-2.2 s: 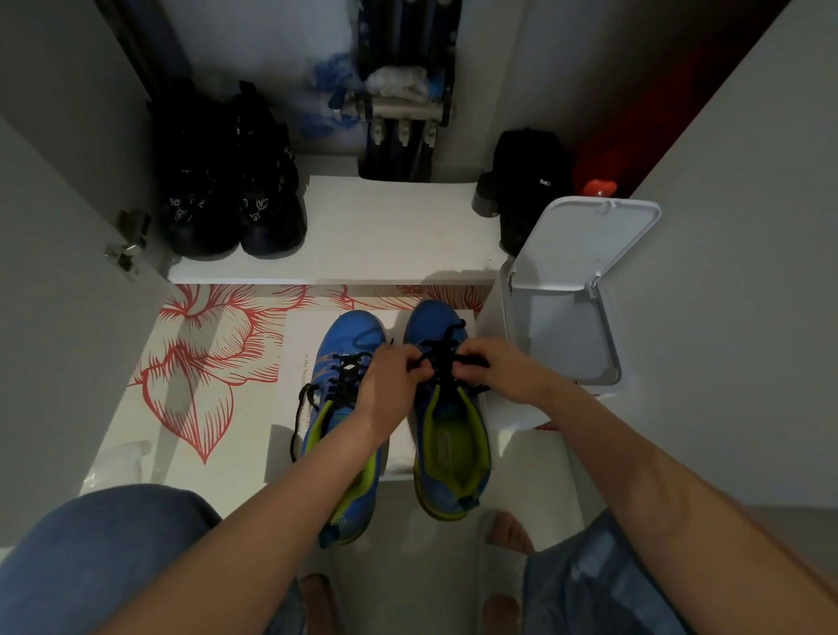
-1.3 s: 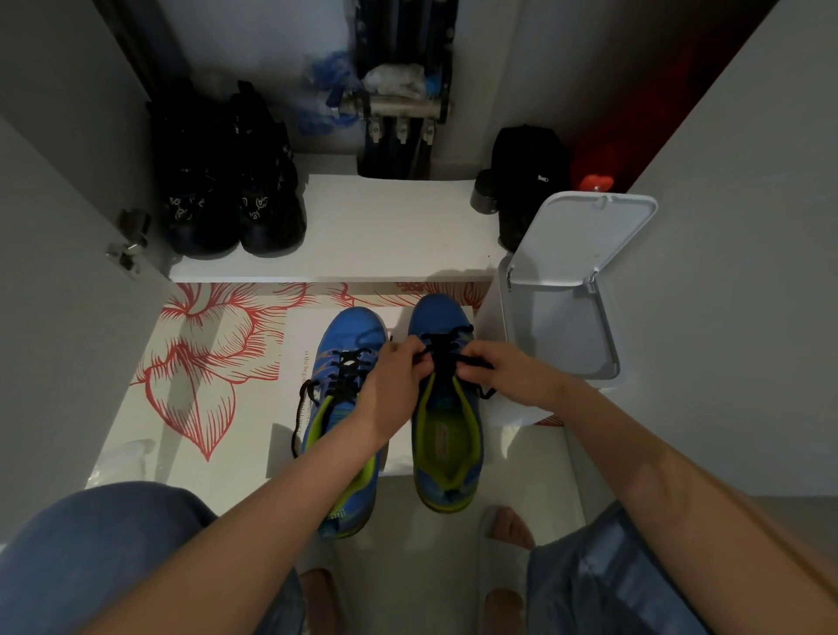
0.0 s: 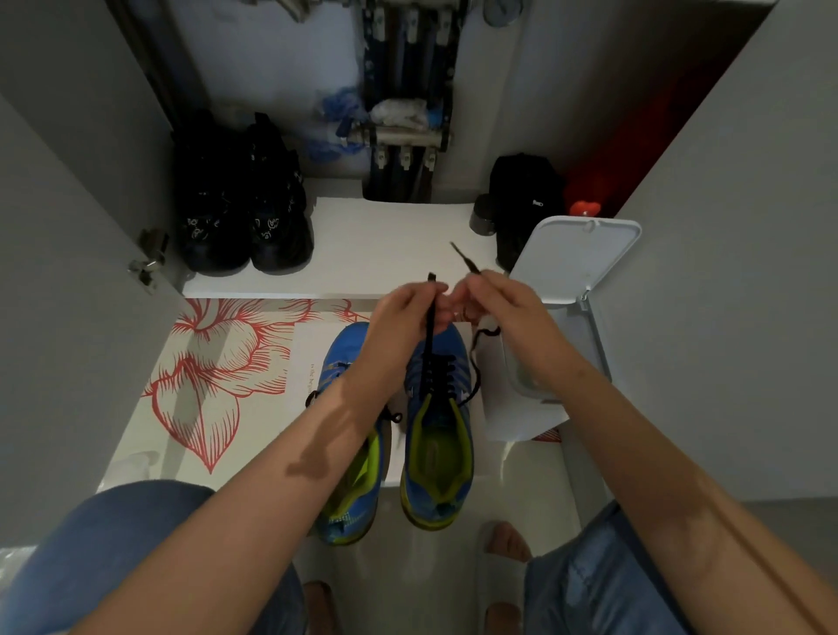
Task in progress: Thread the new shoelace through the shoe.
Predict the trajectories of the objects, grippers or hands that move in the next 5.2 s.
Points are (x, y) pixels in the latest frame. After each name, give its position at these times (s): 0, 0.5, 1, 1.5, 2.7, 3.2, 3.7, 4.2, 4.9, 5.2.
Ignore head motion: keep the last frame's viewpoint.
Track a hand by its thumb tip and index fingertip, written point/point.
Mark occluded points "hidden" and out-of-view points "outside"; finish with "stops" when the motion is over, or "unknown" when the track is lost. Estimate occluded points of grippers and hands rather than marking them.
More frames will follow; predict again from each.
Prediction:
black shoelace: (440, 343) (442, 304) (429, 299) (427, 303) (452, 290) (449, 281) (445, 295) (449, 309) (433, 313) (431, 313)
left hand: (430, 285)/(448, 289) (425, 220)/(439, 212) unknown
right hand: (470, 279)/(451, 303) (447, 210)/(418, 209) (405, 224)/(378, 219) (410, 246)/(402, 224) (465, 174)/(453, 164) (445, 173)/(432, 165) (440, 173)/(419, 169) (425, 215)/(417, 228) (460, 257)/(451, 242) (458, 257)/(458, 258)

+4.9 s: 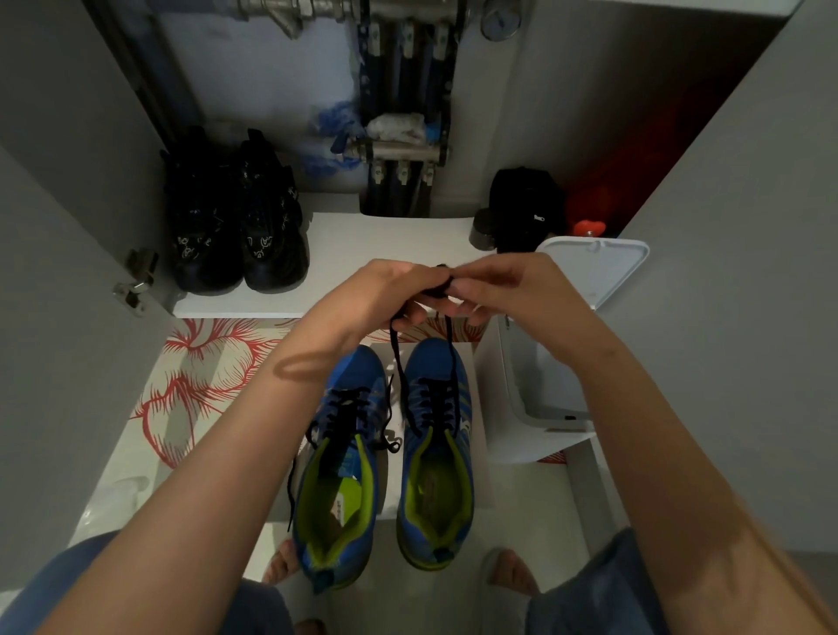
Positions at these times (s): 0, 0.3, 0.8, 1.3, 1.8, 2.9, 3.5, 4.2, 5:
black shoelace: (429, 343) (427, 344) (427, 351) (431, 353) (433, 350) (436, 408) (435, 415) (441, 424) (446, 411)
left hand: (444, 268)/(459, 293) (442, 273)/(457, 300) (436, 310)/(442, 308) (433, 297)/(456, 292) (427, 287)/(447, 282) (386, 405)/(403, 395) (411, 433)/(414, 424) (430, 384)/(453, 393) (450, 395)/(457, 409)
right hand: (458, 284)/(448, 268) (455, 284)/(456, 285) (453, 341)/(431, 314) (446, 315)/(422, 287) (454, 313)/(444, 309) (479, 411)/(480, 411) (463, 438)/(465, 428) (473, 431)/(461, 428) (456, 395)/(446, 382)

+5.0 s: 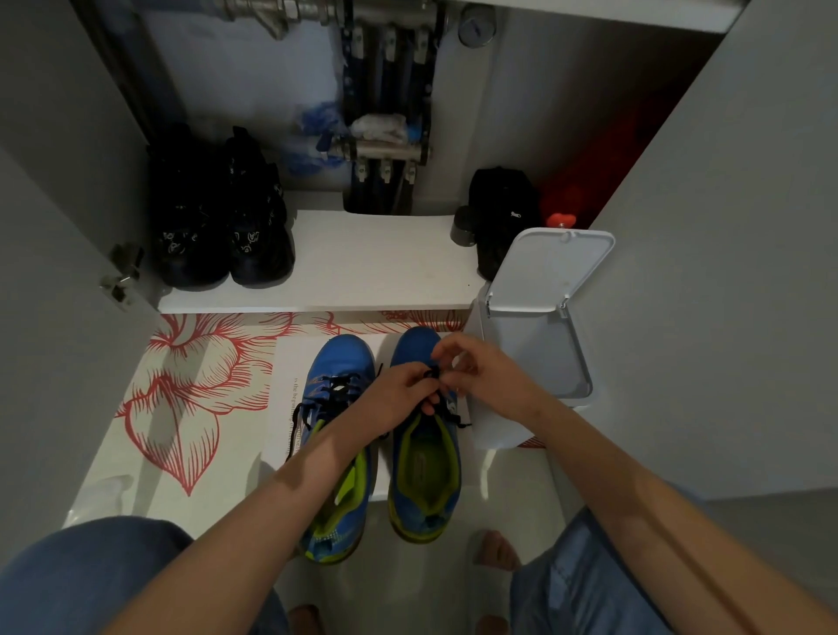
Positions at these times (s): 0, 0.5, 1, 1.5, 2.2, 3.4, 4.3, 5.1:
black shoelace: (433, 391) (433, 391) (431, 389) (427, 390) (427, 391) (424, 396) (428, 395) (418, 407)
left hand: (437, 377)/(443, 389) (438, 386)/(443, 392) (436, 383)/(444, 389) (430, 379)/(446, 384) (432, 391)/(438, 385) (386, 384)/(383, 390) (436, 436)/(404, 395) (398, 418)/(390, 384)
right hand: (442, 375)/(432, 364) (434, 378)/(434, 374) (442, 370)/(433, 370) (436, 373)/(437, 374) (440, 402)/(434, 397) (456, 413)/(469, 418) (448, 405)/(455, 404) (430, 445)/(438, 411)

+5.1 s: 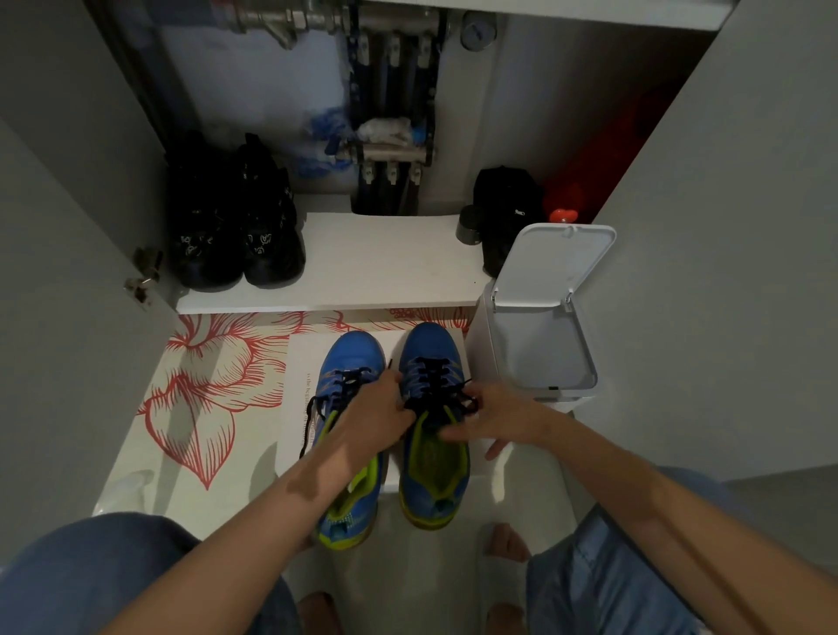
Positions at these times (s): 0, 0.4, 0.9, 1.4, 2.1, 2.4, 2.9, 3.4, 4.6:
blue sneaker with green lining: (348, 439) (347, 441) (346, 440) (342, 443) (345, 424) stops
black shoelace: (339, 393) (339, 393) (328, 400) (313, 350) (322, 297) (316, 289) (315, 311) (318, 368) (319, 367)
left hand: (408, 408)/(400, 377) (398, 402)/(394, 403) (331, 396)/(319, 412) (344, 319)/(353, 325) (330, 252)/(344, 243) (325, 247)/(339, 233) (334, 267)/(350, 261) (341, 416)/(315, 388) (325, 420)/(315, 419)
right hand: (439, 434)/(447, 403) (457, 444)/(458, 408) (379, 419)/(380, 409) (352, 315)/(352, 327) (335, 262)/(338, 265) (330, 254)/(327, 253) (339, 272)/(330, 272) (344, 409)/(343, 397) (351, 394)/(353, 388)

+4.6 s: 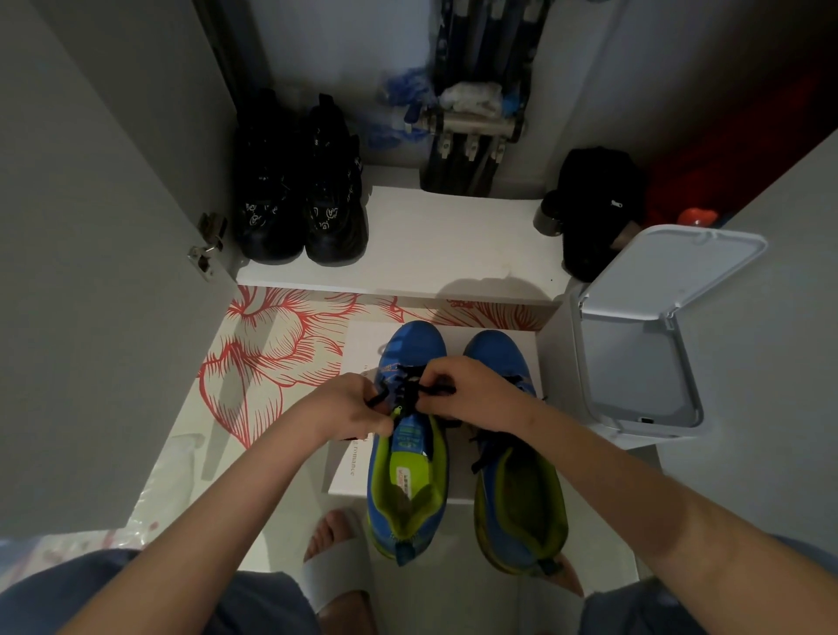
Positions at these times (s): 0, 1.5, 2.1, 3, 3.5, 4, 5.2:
left hand: (387, 427)/(377, 427) (406, 387)/(405, 389) (396, 385)/(393, 399) (404, 386)/(399, 380) (386, 384)/(386, 394) (398, 395)/(390, 393) (378, 391)/(382, 398)
right hand: (416, 402)/(419, 395) (436, 407)/(425, 395) (421, 407)/(416, 396) (442, 393)/(443, 402) (442, 395)/(442, 392) (416, 399)/(417, 391) (430, 379)/(433, 382)

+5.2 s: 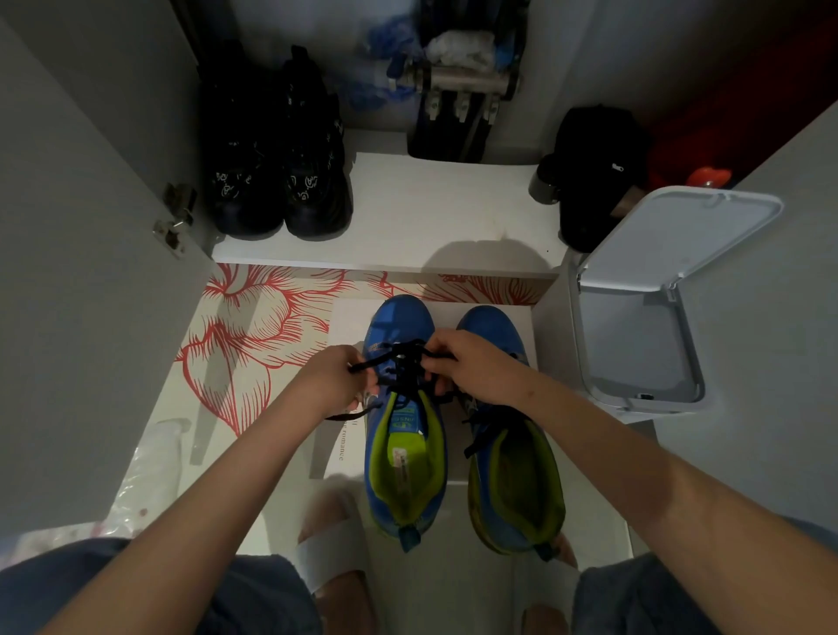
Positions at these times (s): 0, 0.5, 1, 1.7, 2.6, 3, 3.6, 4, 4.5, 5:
left hand: (365, 374)/(369, 381) (366, 370)/(372, 370) (369, 343)/(382, 347) (388, 353)/(397, 345) (398, 354)/(391, 350) (392, 354)/(384, 350) (375, 343)/(375, 365) (367, 313)/(372, 319) (398, 339)/(393, 330) (369, 331)/(373, 344)
right hand: (419, 360)/(424, 363) (426, 359)/(418, 353) (414, 356)/(414, 356) (414, 361)/(418, 360) (411, 352)/(411, 348) (414, 347)/(413, 345) (423, 337)/(420, 340) (432, 329)/(424, 330) (418, 344)/(417, 340) (417, 340)/(415, 339)

